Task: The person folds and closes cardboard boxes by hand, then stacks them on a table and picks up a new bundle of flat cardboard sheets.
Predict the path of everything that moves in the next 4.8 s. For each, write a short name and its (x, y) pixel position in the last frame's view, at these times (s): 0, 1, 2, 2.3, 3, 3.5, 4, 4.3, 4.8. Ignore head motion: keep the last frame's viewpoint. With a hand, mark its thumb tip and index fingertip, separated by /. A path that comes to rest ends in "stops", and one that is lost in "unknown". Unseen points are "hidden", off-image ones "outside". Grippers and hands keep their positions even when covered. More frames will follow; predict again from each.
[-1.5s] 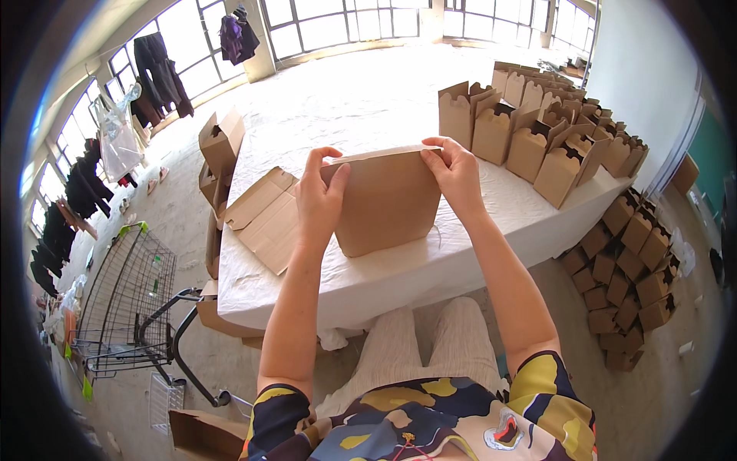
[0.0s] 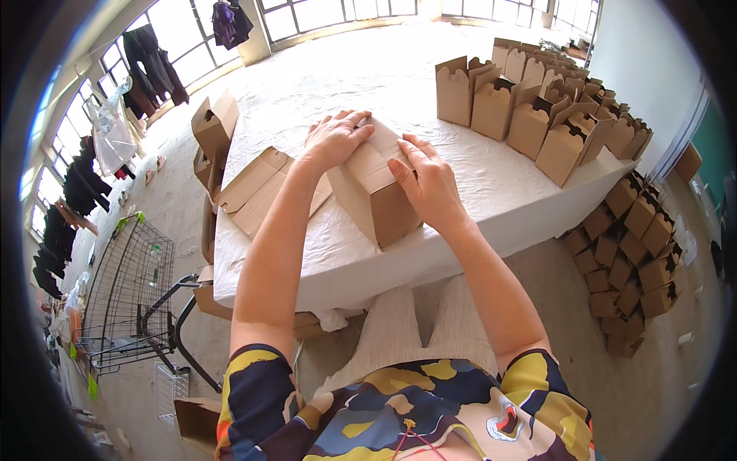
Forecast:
left hand: (372, 129)/(364, 113) (357, 139)/(364, 142) (365, 141)/(353, 144) (372, 148)/(361, 146) (364, 160)/(368, 159) (356, 145)/(351, 130) (369, 159)/(365, 126) (339, 121)/(316, 114) (328, 139)/(313, 124)
right hand: (390, 160)/(405, 142) (378, 172)/(376, 170) (379, 173)/(376, 162) (385, 172)/(381, 167) (382, 164)/(378, 159) (385, 164)/(388, 139) (382, 170)/(384, 137) (377, 165)/(387, 135) (437, 181)/(419, 195)

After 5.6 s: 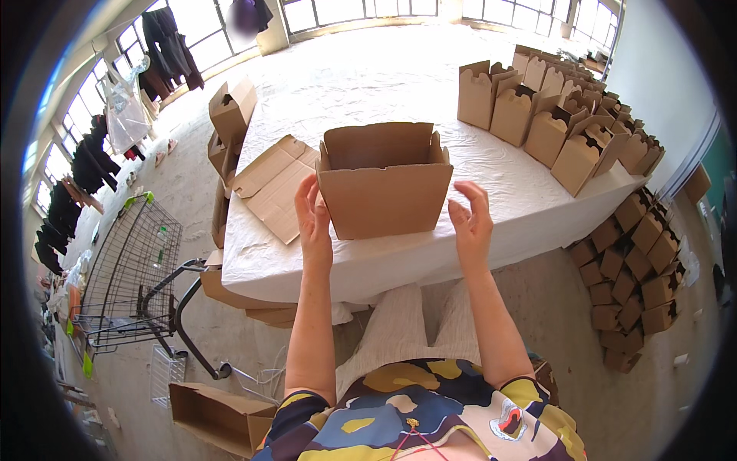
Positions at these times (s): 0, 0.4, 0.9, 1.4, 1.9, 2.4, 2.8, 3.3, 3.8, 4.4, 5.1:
left hand: (316, 203)/(316, 177) (324, 181)/(322, 150) (323, 181)/(311, 154) (322, 181)/(325, 160) (316, 176)/(324, 158) (335, 186)/(332, 157) (349, 194)/(348, 167) (350, 189)/(353, 182) (342, 170)/(338, 155) (365, 189)/(362, 177) (362, 197)/(359, 181)
right hand: (451, 202)/(455, 187) (442, 169)/(437, 149) (434, 166)/(426, 165) (434, 172)/(434, 182) (437, 174)/(429, 179) (438, 173)/(431, 180) (440, 174)/(431, 177) (438, 174)/(431, 179) (430, 162)/(429, 156) (420, 173)/(414, 172) (425, 147)/(427, 132)

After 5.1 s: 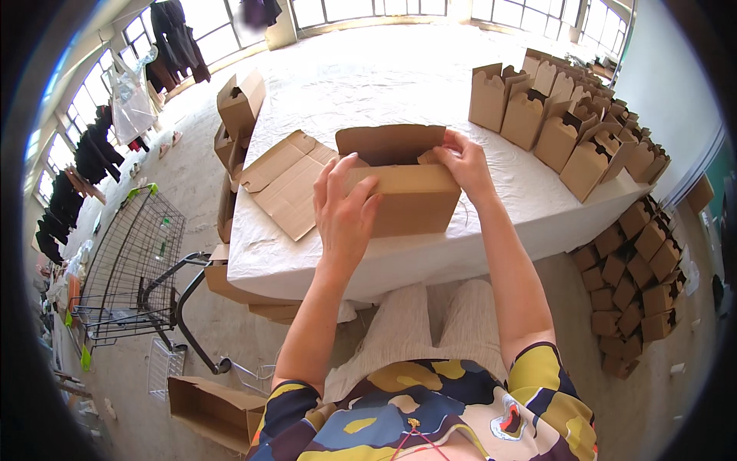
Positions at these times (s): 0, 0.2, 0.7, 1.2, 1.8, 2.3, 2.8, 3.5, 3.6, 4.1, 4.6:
brown cardboard box: (398, 184) (404, 186) (409, 185) (404, 185) (407, 193) (404, 198) (411, 186) (410, 169) (411, 167) (418, 103) (456, 78)
left hand: (376, 196)/(374, 180) (368, 192)/(367, 177) (408, 180)/(402, 165) (400, 185)/(397, 171) (392, 158)/(389, 135) (397, 147)/(393, 133) (387, 210)/(350, 173) (415, 203)/(396, 180) (412, 198)/(395, 177) (396, 140)/(374, 104) (447, 86)/(433, 63)
right hand: (439, 148)/(441, 133) (446, 156)/(447, 151) (447, 182)/(450, 152) (424, 180)/(420, 149) (404, 185)/(412, 166) (399, 187)/(404, 168) (408, 197)/(413, 171) (393, 211)/(403, 183) (392, 212)/(403, 182) (464, 181)/(469, 167) (459, 193)/(466, 184)

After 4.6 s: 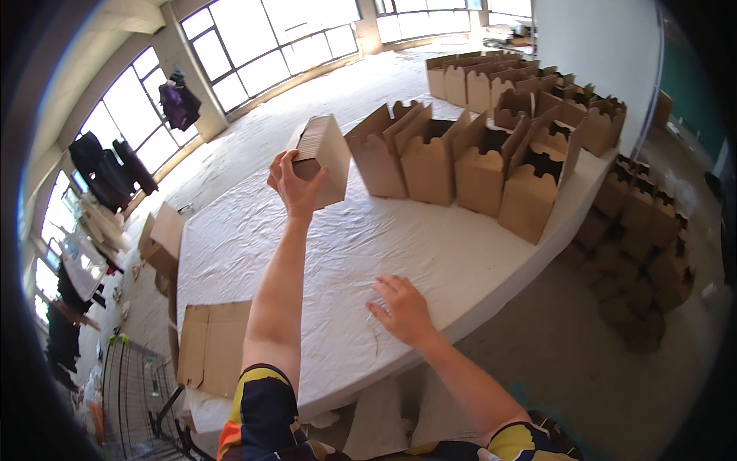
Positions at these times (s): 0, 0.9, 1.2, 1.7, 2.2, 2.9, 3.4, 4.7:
brown cardboard box: (320, 163) (322, 178) stops
brown cardboard box: (214, 347) (214, 347) (214, 347) (216, 362) (253, 366) (267, 362) (270, 356) (243, 341)
left hand: (320, 172)/(293, 154) (240, 322)/(230, 297) (209, 385)/(189, 371) (195, 366)/(181, 357) (219, 367)/(211, 353) (262, 395)/(255, 385) (258, 383)/(251, 374) (255, 370)/(238, 356)
right hand: (368, 305)/(375, 288) (367, 304)/(369, 292) (384, 289)/(383, 278) (391, 288)/(385, 279) (299, 404)/(285, 376) (301, 396)/(301, 371) (307, 393)/(301, 365) (292, 348)/(297, 346)

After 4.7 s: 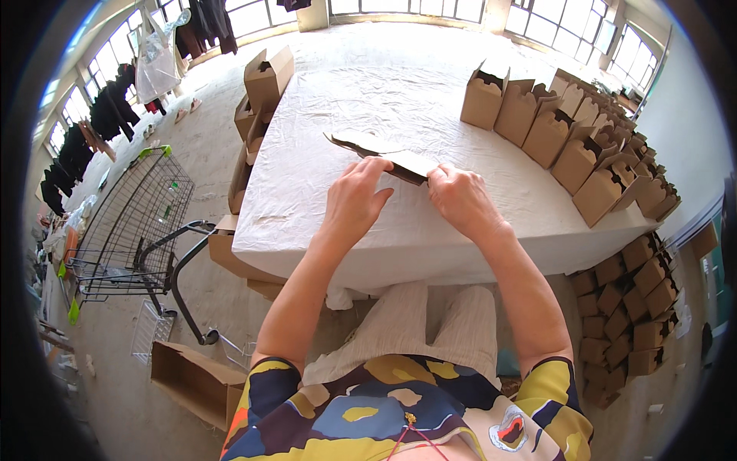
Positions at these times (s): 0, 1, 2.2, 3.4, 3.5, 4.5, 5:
brown cardboard box: (391, 159) (423, 157) (417, 156) (421, 141) (421, 143) (378, 158) (392, 162)
left hand: (389, 188)/(386, 166) (387, 165)/(381, 142) (442, 147)/(433, 145) (451, 178)/(449, 163) (440, 171)/(432, 158) (316, 147)/(322, 147) (336, 124)/(346, 127)
right hand: (440, 182)/(441, 185) (471, 109)/(475, 115) (442, 96)/(433, 88) (462, 97)/(459, 97) (464, 94)/(463, 94) (433, 130)/(438, 128) (441, 133)/(444, 132)

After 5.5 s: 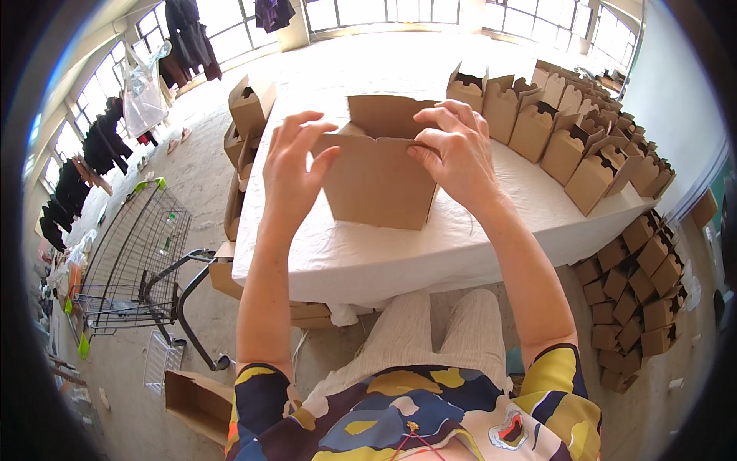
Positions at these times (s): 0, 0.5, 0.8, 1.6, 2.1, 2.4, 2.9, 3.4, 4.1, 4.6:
brown cardboard box: (380, 167) (388, 165) (391, 165) (386, 166) (392, 163) (388, 161) (390, 175) stops
left hand: (338, 145)/(333, 127) (366, 133)/(364, 134) (370, 124)/(366, 130) (376, 140)/(381, 138) (414, 168)/(408, 147) (441, 180)/(428, 154) (368, 188)/(370, 176) (395, 154)/(394, 154) (398, 160)/(401, 146) (384, 163)/(365, 130)
right hand: (415, 143)/(415, 134) (417, 146)/(413, 148) (414, 139)/(419, 150) (422, 154)/(420, 157) (432, 107)/(427, 100) (446, 113)/(448, 104) (426, 137)/(412, 131) (415, 129)/(426, 140) (413, 134)/(424, 139) (426, 153)/(423, 135)

